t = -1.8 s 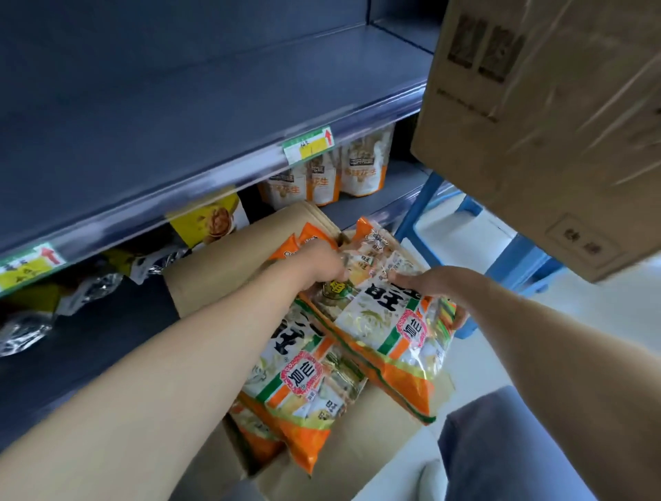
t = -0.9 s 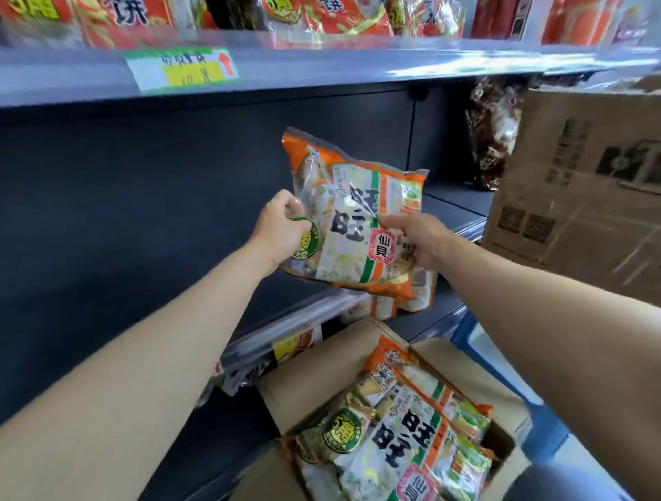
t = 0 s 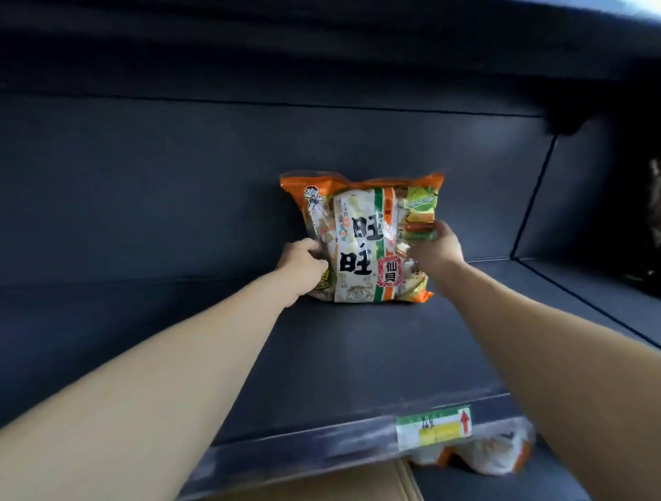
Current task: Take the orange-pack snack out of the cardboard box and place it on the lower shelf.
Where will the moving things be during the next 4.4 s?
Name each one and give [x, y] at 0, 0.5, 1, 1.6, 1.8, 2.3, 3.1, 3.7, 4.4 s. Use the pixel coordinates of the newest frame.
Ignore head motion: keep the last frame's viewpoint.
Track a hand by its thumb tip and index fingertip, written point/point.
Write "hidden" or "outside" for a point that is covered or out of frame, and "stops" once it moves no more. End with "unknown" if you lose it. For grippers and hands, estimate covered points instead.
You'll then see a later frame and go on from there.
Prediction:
orange rice cracker pack: [367, 240] [364, 234] [350, 240] stops
orange rice cracker pack: outside outside outside outside outside outside [370, 254] [366, 243] [330, 180]
left hand: [324, 257]/[327, 248] [325, 270]/[301, 239] [335, 409]/[349, 403] outside outside [340, 372]/[323, 390] [330, 303]/[309, 266] [321, 291]/[294, 264] outside
right hand: [412, 250]/[414, 226] [405, 260]/[422, 233] [384, 395]/[376, 410] outside outside [434, 448]/[528, 446] [405, 300]/[453, 263] [411, 310]/[422, 286] outside

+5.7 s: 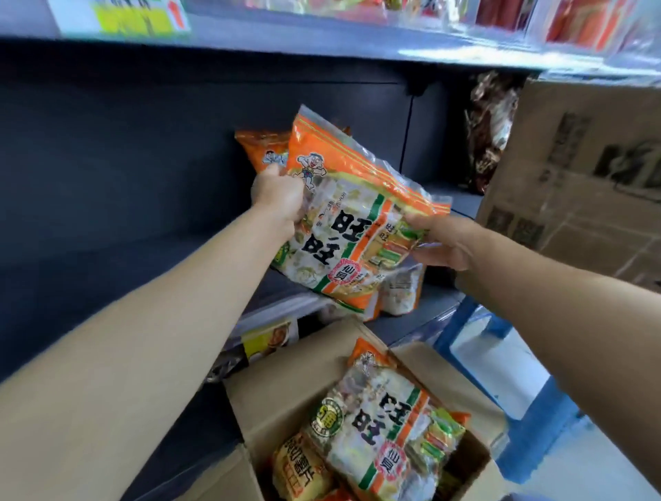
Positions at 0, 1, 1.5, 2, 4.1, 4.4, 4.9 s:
orange rice cracker pack: [346, 217] [322, 187] [288, 249] stops
orange rice cracker pack: [387, 429] [387, 429] [387, 429] [380, 426] [337, 207] [335, 208] [344, 195]
left hand: [290, 187]/[298, 170] [292, 205]/[285, 207] [285, 229]/[292, 230] [348, 371]/[348, 371] [304, 228]/[303, 200] [307, 226]/[300, 205] [330, 295]/[330, 292]
right hand: [400, 217]/[405, 224] [346, 203]/[353, 192] [362, 232]/[359, 230] [394, 389]/[396, 385] [360, 212]/[368, 205] [365, 208]/[372, 211] [364, 275]/[377, 280]

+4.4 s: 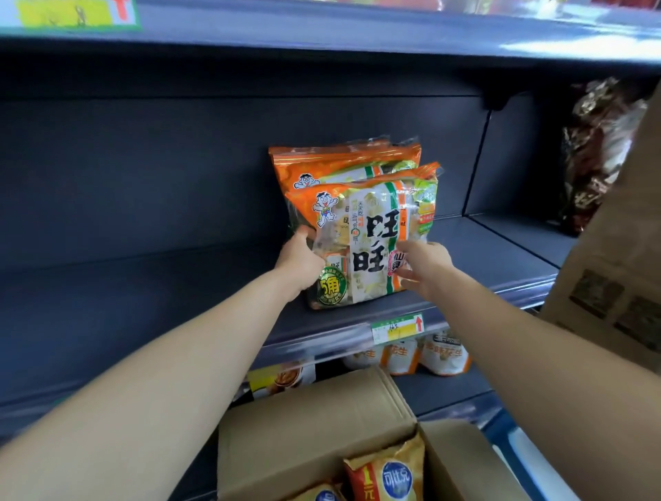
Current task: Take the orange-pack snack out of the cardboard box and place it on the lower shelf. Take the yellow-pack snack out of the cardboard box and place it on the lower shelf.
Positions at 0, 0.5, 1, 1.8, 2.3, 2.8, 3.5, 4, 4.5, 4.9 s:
yellow potato chip bag: [318, 494] [318, 494] outside outside outside outside [211, 445] [23, 265] [46, 254] [68, 258]
yellow potato chip bag: [387, 473] [387, 473] [386, 488] [378, 489] [377, 494] [396, 481] [336, 335] [181, 225] [155, 245] [163, 236]
left hand: [321, 260]/[319, 234] [327, 354]/[325, 352] outside/[305, 490] outside/[317, 500] outside outside [184, 385]/[203, 359] outside outside [32, 256]/outside
right hand: [399, 245]/[411, 248] [383, 332]/[395, 343] [390, 491]/[390, 479] outside/[391, 483] [377, 463]/[378, 464] [404, 431]/[403, 439] [346, 272]/[350, 289] [195, 165]/[186, 182] [155, 194]/[156, 211] [147, 262]/[179, 218]

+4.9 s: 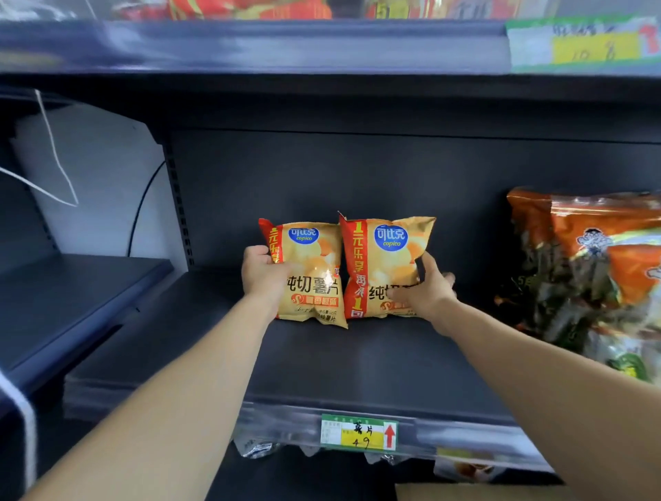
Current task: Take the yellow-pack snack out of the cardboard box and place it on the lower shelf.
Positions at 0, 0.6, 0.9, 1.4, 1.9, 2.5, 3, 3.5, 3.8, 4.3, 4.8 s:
yellow potato chip bag: [308, 271] [297, 254] [308, 262] [314, 267] [309, 251] stops
yellow potato chip bag: [384, 267] [385, 259] [387, 258] [382, 252] [390, 248] [383, 246] [376, 261] stops
left hand: [302, 266]/[276, 249] [279, 253]/[263, 239] [288, 277]/[264, 261] [310, 288]/[291, 280] [324, 288]/[283, 275] [316, 284]/[287, 272] [348, 299]/[345, 290] outside outside outside outside
right hand: [385, 292]/[413, 253] [379, 287]/[410, 251] [376, 288]/[404, 265] [377, 288]/[396, 264] [377, 273]/[415, 252] [378, 282]/[406, 260] [380, 296]/[381, 283] outside outside outside outside

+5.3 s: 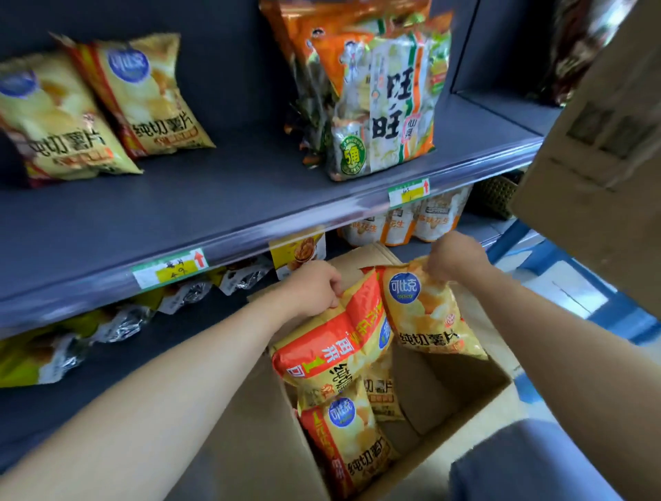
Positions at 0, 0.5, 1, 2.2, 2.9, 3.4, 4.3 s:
yellow potato chip bag: [336, 346] [171, 226] [36, 139] [74, 143] [55, 142] [53, 146] [62, 163]
yellow potato chip bag: [423, 310] [329, 186] [190, 111] [182, 121] [169, 120] [169, 121] [161, 127]
left hand: [338, 301]/[341, 299] [163, 158]/[156, 160] outside [48, 166]/outside [67, 181]/outside [35, 182]/outside [347, 311]/[348, 305]
right hand: [432, 264]/[439, 264] [332, 104]/[345, 122] [218, 27]/[220, 31] [201, 129]/[201, 109] [159, 138]/[197, 114] [173, 144]/[209, 130] [367, 292]/[373, 295]

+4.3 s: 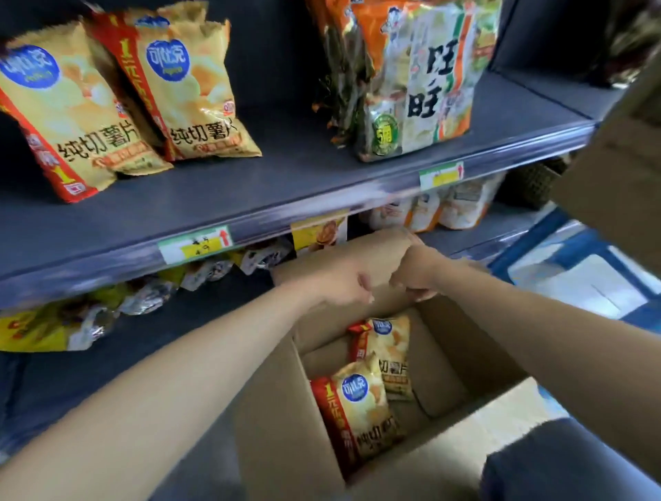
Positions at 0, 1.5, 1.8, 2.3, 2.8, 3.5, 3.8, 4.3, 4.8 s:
yellow potato chip bag: [356, 411] [374, 355] [387, 331] [234, 218] outside [19, 117] [20, 112] [48, 107] [44, 114]
yellow potato chip bag: [384, 353] [387, 338] [405, 301] [395, 197] [202, 55] [206, 114] [205, 108] [212, 106] [206, 112]
left hand: [372, 298]/[373, 292] [338, 340]/[344, 330] [344, 302]/[355, 293] [238, 172]/[250, 162] outside [94, 162]/outside [94, 153]/[6, 127] [105, 147]/[59, 131] [96, 158]/[41, 141]
right hand: [394, 280]/[400, 283] [400, 319]/[400, 318] [417, 270]/[417, 271] [423, 130]/[413, 132] outside [206, 121]/[250, 101] [216, 109]/[256, 87] [234, 103]/[247, 101] [229, 116]/[241, 105]

